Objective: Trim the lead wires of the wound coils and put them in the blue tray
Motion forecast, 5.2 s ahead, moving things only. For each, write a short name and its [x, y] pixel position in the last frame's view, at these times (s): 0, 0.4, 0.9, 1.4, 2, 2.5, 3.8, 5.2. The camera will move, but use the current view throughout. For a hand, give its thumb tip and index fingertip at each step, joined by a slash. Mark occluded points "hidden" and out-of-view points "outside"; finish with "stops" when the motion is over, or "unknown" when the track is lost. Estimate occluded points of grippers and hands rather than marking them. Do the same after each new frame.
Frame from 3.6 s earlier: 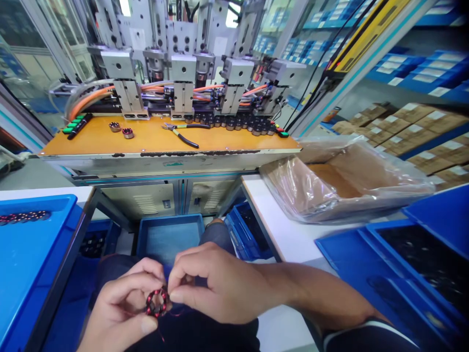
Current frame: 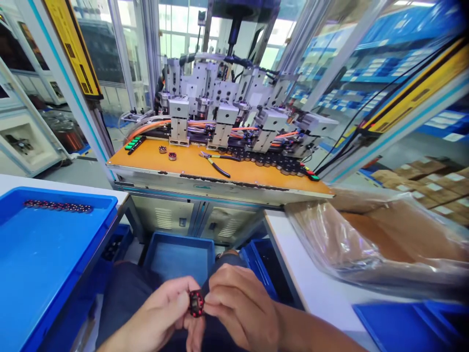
wound coil with red wire: [196, 303] [191, 285] [187, 280] [188, 277] [197, 275] [195, 280] [161, 265] [166, 269]
green and black wire cutters: [214, 160] [214, 160] [214, 160] [214, 160] [214, 160] [214, 160] [214, 158] [199, 309]
left hand: [187, 290]/[202, 306] [197, 301]/[171, 299] [187, 294]/[178, 289] [174, 273]/[175, 267] [198, 288]/[197, 266] [190, 291]/[192, 275] [157, 277]/[158, 270] [160, 286]/[168, 279]
right hand: [214, 302]/[206, 306] [208, 282]/[206, 285] [195, 287]/[201, 297] [193, 295]/[186, 277] [205, 287]/[200, 277] [204, 285]/[203, 286] [206, 164]/[213, 158] outside/[181, 298]

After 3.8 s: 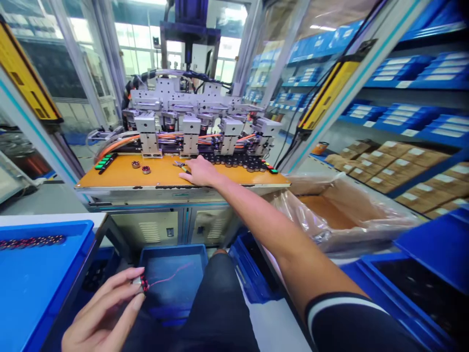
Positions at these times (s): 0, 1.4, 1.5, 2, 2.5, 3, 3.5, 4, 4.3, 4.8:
wound coil with red wire: [141, 284] [147, 286] [148, 286] [148, 286] [153, 285] [154, 289] [154, 289] [150, 294] [151, 293] [154, 297]
green and black wire cutters: [186, 168] [183, 318] [184, 317] [185, 321] [188, 315] [189, 314] [188, 316] [192, 299] [198, 311] [189, 320]
left hand: [137, 297]/[138, 290] [143, 306]/[149, 296] [144, 305]/[151, 295] [145, 306]/[150, 295] [149, 304]/[155, 293] [148, 307]/[154, 297] [149, 307]/[155, 298] [143, 308]/[141, 307] [142, 308]/[128, 296] [145, 313]/[135, 296]
right hand: [179, 175]/[186, 168] outside/[165, 312] outside/[167, 308] outside/[174, 341] outside/[181, 347] outside/[171, 301] outside/[170, 310] [199, 351]/[175, 292] outside/[178, 301] outside/[169, 314]

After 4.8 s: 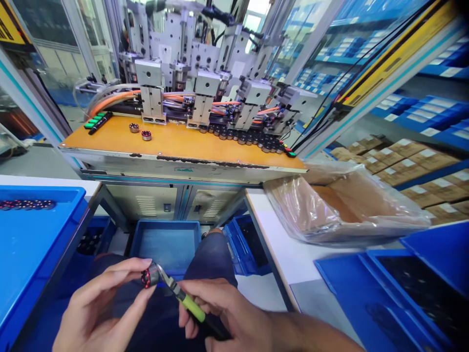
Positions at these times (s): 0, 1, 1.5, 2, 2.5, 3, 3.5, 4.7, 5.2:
wound coil with red wire: [150, 276] [150, 271] [144, 266] [82, 234] [49, 216] [51, 207] hidden hidden hidden
wound coil with red wire: [146, 135] [146, 135] [146, 135] [146, 135] [146, 135] [146, 135] [140, 132] [148, 270] [163, 281]
green and black wire cutters: [188, 303] [192, 286] [203, 144] [190, 143] [190, 143] [186, 141] [186, 135] [197, 139] [197, 139]
left hand: [139, 290]/[127, 276] [146, 288]/[126, 267] [135, 271]/[139, 254] unknown
right hand: outside/[166, 295] [202, 336]/[174, 278] [207, 167]/[196, 135] [188, 147]/[190, 140] [189, 145]/[190, 140] [188, 144]/[189, 141] [185, 141]/[188, 134] [187, 318]/[175, 318] [166, 288]/[179, 281]

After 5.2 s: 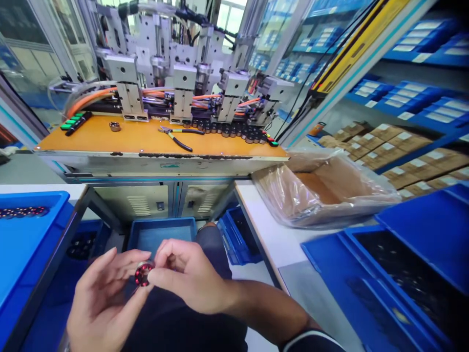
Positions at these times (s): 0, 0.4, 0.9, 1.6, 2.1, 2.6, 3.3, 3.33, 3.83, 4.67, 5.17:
wound coil with red wire: [144, 275] [147, 276] [149, 279] [151, 291] [155, 289] [152, 289] [144, 304] [144, 304] [138, 313] [142, 309] [148, 284]
left hand: [144, 281]/[113, 251] [142, 284]/[116, 248] [146, 292]/[148, 269] [156, 294]/[155, 277] [156, 295]/[155, 273] [152, 299]/[153, 279] [150, 321]/[147, 288] [150, 321]/[147, 288] [140, 342]/[147, 303] [143, 329]/[150, 296] unknown
right hand: [143, 280]/[160, 274] [149, 287]/[164, 272] [150, 276]/[166, 279] [167, 273]/[177, 264] [143, 273]/[165, 271] [159, 279]/[160, 288] [158, 296]/[160, 305] [158, 297]/[160, 306] [165, 315]/[164, 295] [154, 319]/[154, 306] [160, 291]/[158, 290]

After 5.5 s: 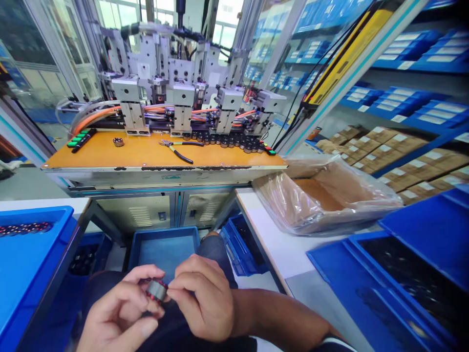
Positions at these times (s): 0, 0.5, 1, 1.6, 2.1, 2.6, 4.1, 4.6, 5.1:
wound coil with red wire: [156, 290] [162, 296] [163, 297] [164, 293] [160, 286] [167, 295] [169, 274] [167, 279] [160, 282]
right hand: [173, 289]/[170, 291] [174, 310]/[172, 303] [175, 305]/[170, 299] [177, 292]/[171, 292] [181, 281]/[177, 286] [182, 296]/[178, 300] [170, 284]/[170, 268] [175, 305]/[172, 281] [186, 273]/[190, 283]

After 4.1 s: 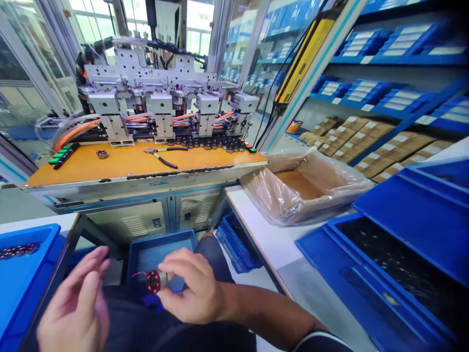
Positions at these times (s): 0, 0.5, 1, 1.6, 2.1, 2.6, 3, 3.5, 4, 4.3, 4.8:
wound coil with red wire: [156, 281] [154, 285] [149, 290] [148, 299] [120, 294] [92, 288] [107, 285] [122, 288] [122, 292] stops
green and black wire cutters: [160, 154] [160, 154] [160, 154] [160, 154] [160, 154] [160, 159] [176, 195] [169, 316] [169, 317] [169, 317] [174, 300]
right hand: [158, 290]/[156, 274] [162, 309]/[158, 286] [174, 277]/[178, 287] [160, 296]/[156, 299] [142, 194]/[149, 183] [156, 169]/[163, 161] [183, 209]/[168, 187] outside/[155, 303] outside/[150, 306] outside/[151, 312] [181, 345]/[156, 292]

